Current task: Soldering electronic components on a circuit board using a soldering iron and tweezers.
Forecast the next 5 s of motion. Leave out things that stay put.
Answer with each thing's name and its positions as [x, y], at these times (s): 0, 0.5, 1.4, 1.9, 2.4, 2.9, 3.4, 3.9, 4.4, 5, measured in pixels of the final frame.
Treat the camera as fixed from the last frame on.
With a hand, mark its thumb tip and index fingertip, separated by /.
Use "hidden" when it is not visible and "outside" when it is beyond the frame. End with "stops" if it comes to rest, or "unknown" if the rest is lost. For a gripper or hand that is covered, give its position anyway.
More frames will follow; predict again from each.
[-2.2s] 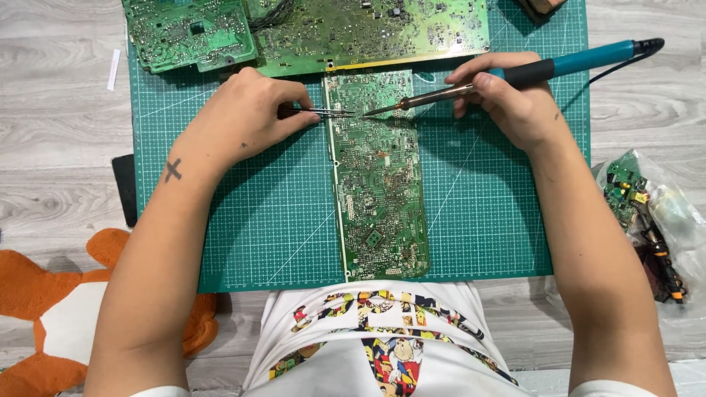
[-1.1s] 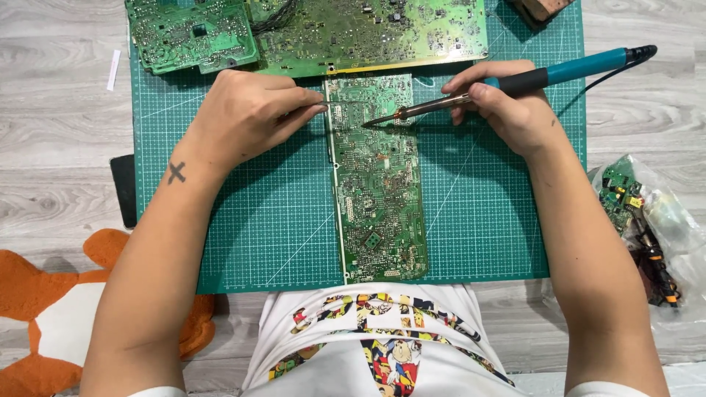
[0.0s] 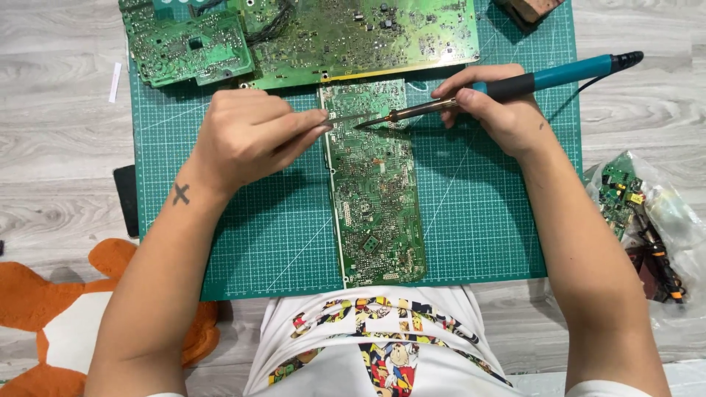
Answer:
metal tweezers: [334, 120] [330, 132] [328, 129] [331, 130] [335, 132] [336, 132] [317, 127] [310, 134] stops
left hand: [323, 117]/[316, 124] [323, 123]/[321, 127] [321, 123]/[320, 124] [323, 124]/[322, 125] [327, 122]/[324, 129] [328, 121]/[322, 128] [315, 121]/[309, 125] [301, 137]/[297, 132] stops

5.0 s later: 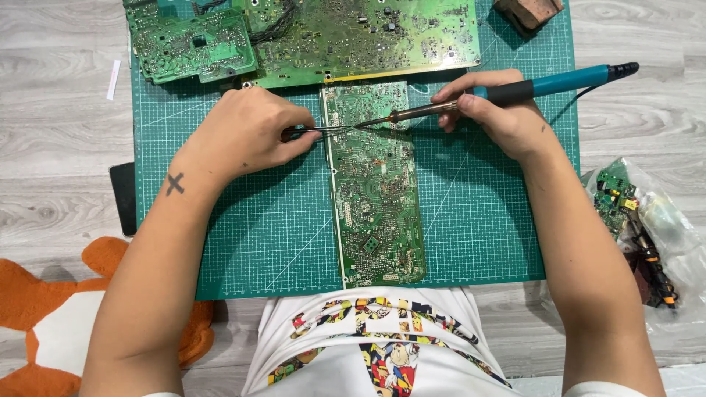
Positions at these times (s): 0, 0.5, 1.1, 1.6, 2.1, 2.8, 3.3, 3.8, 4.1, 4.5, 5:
teal and black soldering iron: [498, 96] [497, 96] [503, 94] [486, 74] [508, 72] [514, 74] [518, 73] stops
left hand: [306, 130]/[305, 128] [309, 129]/[307, 129] [312, 129]/[307, 123] [298, 125]/[286, 112] [290, 129]/[290, 112] [155, 204]/[104, 197] [135, 206]/[123, 210] [153, 210]/[124, 205] [147, 216]/[121, 204] [132, 221]/[119, 204] [139, 220]/[121, 205]
right hand: [458, 103]/[438, 98] [458, 105]/[438, 97] [464, 103]/[444, 96] [459, 78]/[438, 76] [480, 78]/[458, 72] [486, 78]/[462, 72] stops

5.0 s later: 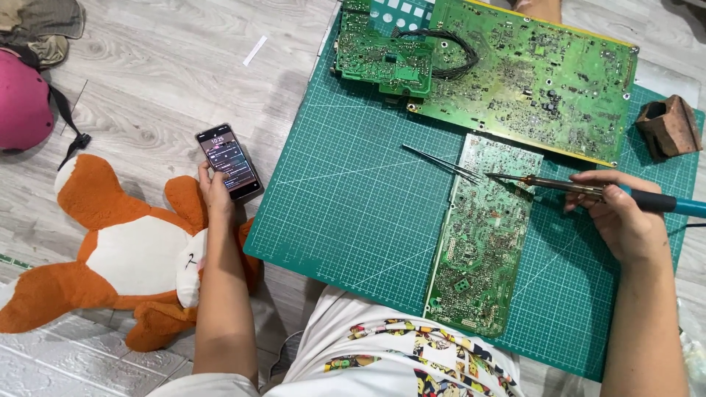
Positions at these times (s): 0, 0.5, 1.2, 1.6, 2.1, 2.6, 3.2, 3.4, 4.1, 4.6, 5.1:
teal and black soldering iron: [638, 198] [638, 199] [631, 200] [632, 203] [625, 199] [630, 206] [619, 208] [620, 207] [616, 205] stops
metal tweezers: [442, 163] [442, 163] [442, 163] [442, 163] [442, 163] [451, 147] [444, 156] stops
black smartphone: [228, 162] [229, 161] [242, 155] [256, 151] stops
left hand: [222, 178]/[214, 159] [220, 173]/[216, 159] [226, 157]/[215, 148] [225, 134]/[215, 121] [420, 133]/[437, 105] [441, 148]/[445, 147] [445, 157]/[430, 156] [443, 161]/[425, 159] [448, 164]/[426, 160] stops
right hand: [604, 189]/[580, 176] [604, 189]/[580, 176] [598, 190]/[574, 178] [600, 193]/[575, 181] [588, 191]/[563, 180] [598, 194]/[571, 169] [582, 192]/[559, 181] [585, 191]/[560, 181] [581, 193]/[558, 179] [580, 192]/[556, 182] [575, 193]/[553, 184]

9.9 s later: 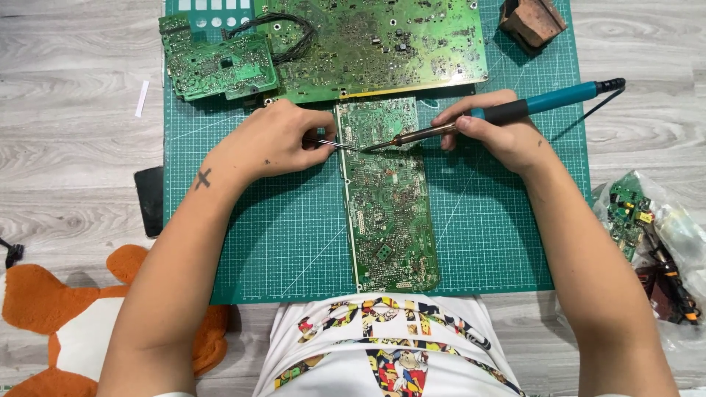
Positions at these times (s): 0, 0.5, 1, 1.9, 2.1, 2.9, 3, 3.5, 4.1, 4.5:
metal tweezers: [327, 142] [327, 142] [333, 155] stops
left hand: [324, 146]/[323, 144] [324, 147]/[325, 146] [329, 158]/[332, 156] [333, 162]/[336, 158] [333, 161]/[339, 158] [336, 160]/[337, 160] [336, 160]/[337, 161] [332, 157]/[331, 158] stops
right hand: [457, 120]/[438, 121] [463, 120]/[442, 122] [464, 126]/[442, 130] stops

